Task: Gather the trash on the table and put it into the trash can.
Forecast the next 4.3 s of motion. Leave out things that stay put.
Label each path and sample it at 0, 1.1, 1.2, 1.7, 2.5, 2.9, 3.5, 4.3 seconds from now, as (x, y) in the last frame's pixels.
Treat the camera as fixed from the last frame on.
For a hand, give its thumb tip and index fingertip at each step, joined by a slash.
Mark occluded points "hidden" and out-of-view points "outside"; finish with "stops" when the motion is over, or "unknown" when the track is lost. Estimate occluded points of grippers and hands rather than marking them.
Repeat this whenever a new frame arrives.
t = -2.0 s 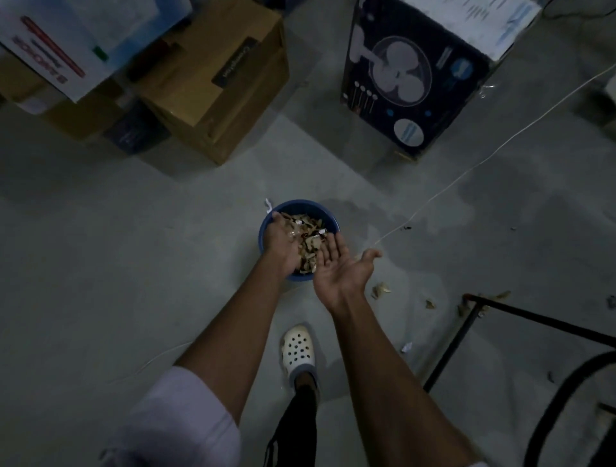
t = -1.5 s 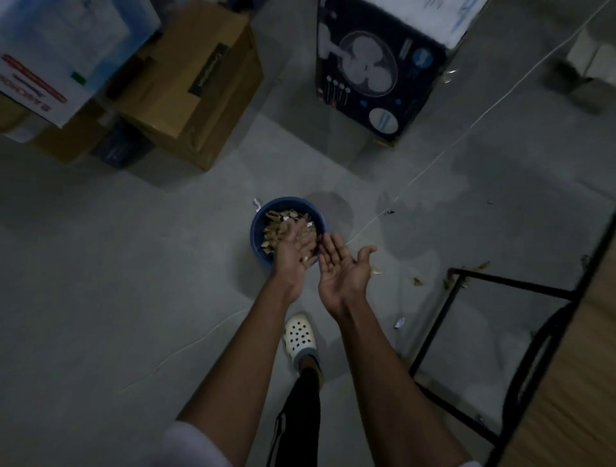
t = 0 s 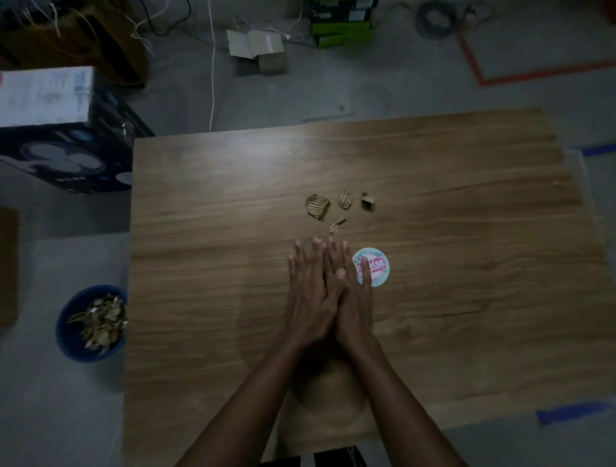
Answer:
bunch of brown cardboard scraps: (337, 206) (294, 256) (272, 273) (6, 397) (6, 348) hidden hidden hidden
left hand: (339, 274)/(318, 241) (275, 236)/(299, 236) (259, 254)/(282, 257) outside/(20, 351) outside/(6, 335) outside (99, 404)/(128, 338) outside/(539, 383)
right hand: (322, 281)/(327, 244) (311, 210)/(305, 239) (289, 225)/(283, 261) outside (38, 311)/(34, 324) (2, 308)/(2, 320) (157, 352)/(131, 349) (609, 449)/(591, 425)

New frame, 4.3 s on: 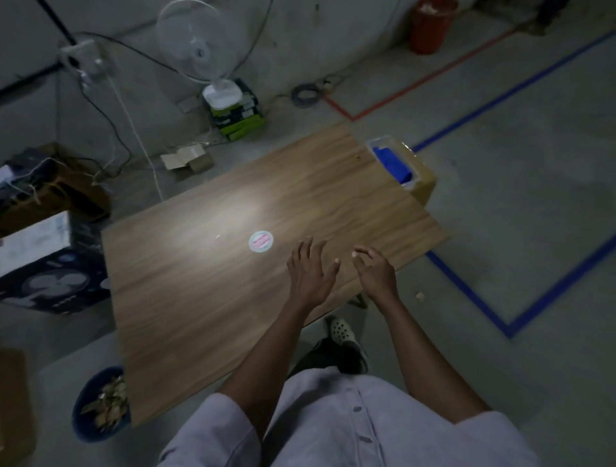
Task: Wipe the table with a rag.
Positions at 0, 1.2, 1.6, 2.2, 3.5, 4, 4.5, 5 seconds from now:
blue rag: (392, 164) (392, 164) (387, 159) (390, 134) (389, 197) (386, 199) (391, 221) (433, 217)
left hand: (337, 259)/(324, 242) (395, 165)/(374, 157) (394, 172)/(374, 158) (364, 130)/(380, 136) (381, 173)/(381, 186) (374, 202)/(384, 204) (368, 177)/(403, 196) (386, 223)/(379, 224)
right hand: (354, 253)/(353, 250) (402, 174)/(397, 171) (401, 175)/(393, 168) (417, 120)/(411, 114) (400, 172)/(391, 186) (378, 196)/(372, 176) (389, 203)/(382, 189) (442, 188)/(440, 184)

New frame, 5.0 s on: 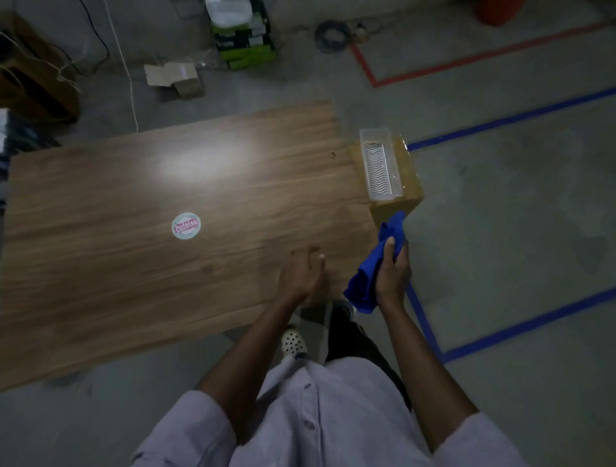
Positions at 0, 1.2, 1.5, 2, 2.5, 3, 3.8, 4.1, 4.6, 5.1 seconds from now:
blue rag: (375, 265) (333, 221) (329, 242) (299, 204) (302, 159) (326, 165) (286, 110) (316, 138) (321, 129) (329, 138)
left hand: (321, 255)/(317, 250) (295, 232)/(288, 215) (287, 206)/(272, 191) (277, 188)/(269, 177) (278, 189)/(270, 177) (280, 164)/(273, 157) (272, 156)/(266, 147) (272, 155)/(266, 149) (271, 155)/(266, 147) (273, 163)/(271, 163)
right hand: (394, 239)/(397, 230) (324, 217)/(335, 197) (321, 246)/(326, 221) (290, 208)/(289, 186) (292, 156)/(298, 138) (322, 159)/(334, 143) (290, 103)/(287, 90) (307, 130)/(319, 119) (309, 121)/(315, 106) (320, 133)/(320, 119)

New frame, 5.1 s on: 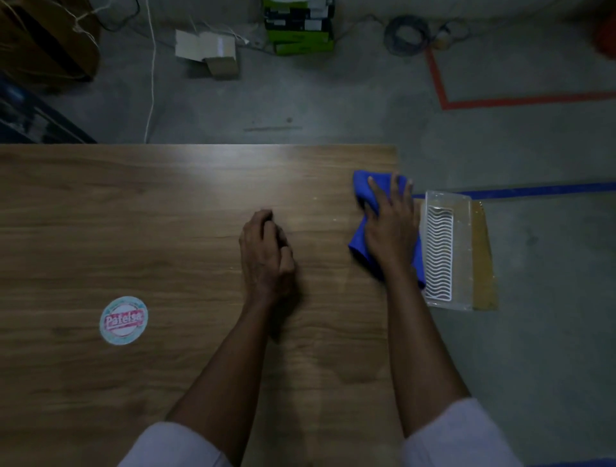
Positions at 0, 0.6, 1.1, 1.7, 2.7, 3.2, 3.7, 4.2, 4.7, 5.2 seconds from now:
blue rag: (385, 226) (376, 263) (382, 307) (359, 333) (387, 413) (414, 466) outside outside (379, 439) (365, 378)
left hand: (284, 249)/(281, 243) (299, 320)/(291, 275) (294, 312)/(287, 277) (286, 371)/(279, 326) (272, 420)/(264, 377) (276, 446)/(264, 398) (269, 443)/(265, 398) (261, 449)/(261, 402) (264, 334)/(267, 306) (269, 313)/(271, 279)
right hand: (371, 208)/(375, 182) (348, 246)/(357, 216) (358, 280)/(381, 252) (331, 311)/(358, 279) (349, 383)/(382, 346) (387, 437)/(412, 400) (369, 452)/(393, 413) (340, 452)/(365, 411) (349, 402)/(381, 370) (333, 350)/(356, 315)

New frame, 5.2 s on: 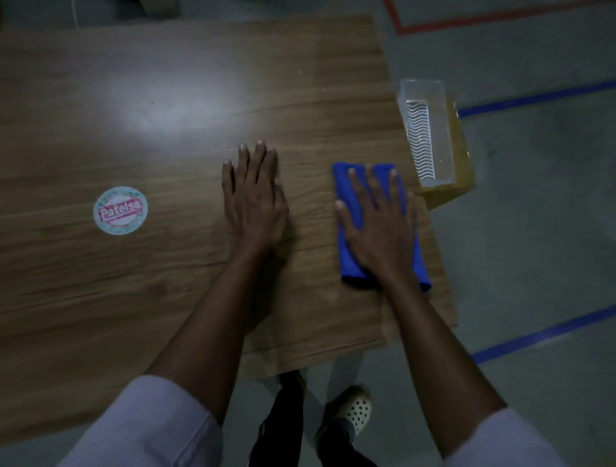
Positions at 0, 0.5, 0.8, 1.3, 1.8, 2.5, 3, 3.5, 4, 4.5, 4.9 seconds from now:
blue rag: (376, 224) (365, 192) (312, 186) (340, 228) (333, 200) (362, 192) (343, 163) (352, 125) (370, 106) (382, 103) (330, 66)
left hand: (274, 180)/(269, 151) (277, 168)/(256, 140) (274, 168)/(253, 141) (281, 169)/(261, 145) (281, 160)/(270, 155) (293, 137)/(282, 114) (298, 134)/(280, 110) (294, 135)/(281, 107) (291, 102)/(277, 51) (283, 75)/(269, 45) (280, 76)/(267, 49)
right hand: (343, 204)/(360, 171) (330, 178)/(342, 143) (272, 185)/(265, 147) (305, 220)/(307, 181) (296, 188)/(295, 152) (327, 176)/(334, 141) (309, 148)/(313, 114) (324, 99)/(333, 71) (345, 79)/(354, 53) (355, 79)/(365, 54) (302, 49)/(291, 24)

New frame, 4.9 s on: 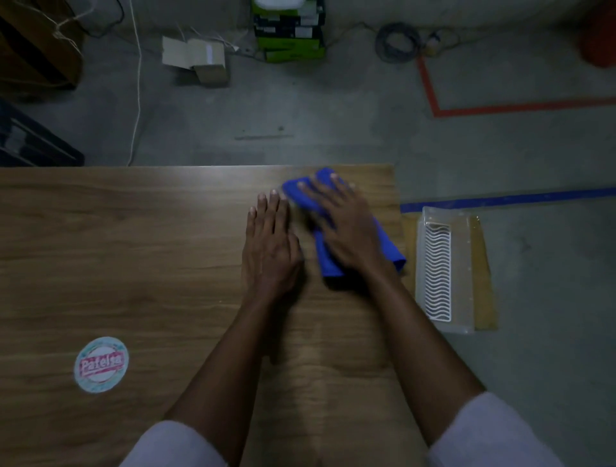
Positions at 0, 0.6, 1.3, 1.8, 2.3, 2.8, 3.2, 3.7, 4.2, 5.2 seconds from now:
blue rag: (340, 226) (380, 206) (369, 279) (375, 269) (367, 323) (388, 282) (374, 378) (382, 392) (396, 403) outside
left hand: (287, 231)/(280, 200) (290, 234)/(282, 200) (286, 234)/(281, 202) (288, 288)/(289, 260) (298, 338)/(297, 309) (295, 349)/(288, 315) (298, 382)/(292, 335) (301, 427)/(295, 383) outside/(271, 434) outside
right hand: (313, 209)/(306, 182) (368, 199)/(359, 171) (345, 290)/(315, 260) (340, 285)/(322, 258) (339, 318)/(323, 283) (364, 273)/(357, 244) (351, 391)/(319, 358) (353, 409)/(326, 373) (372, 420)/(344, 379) outside

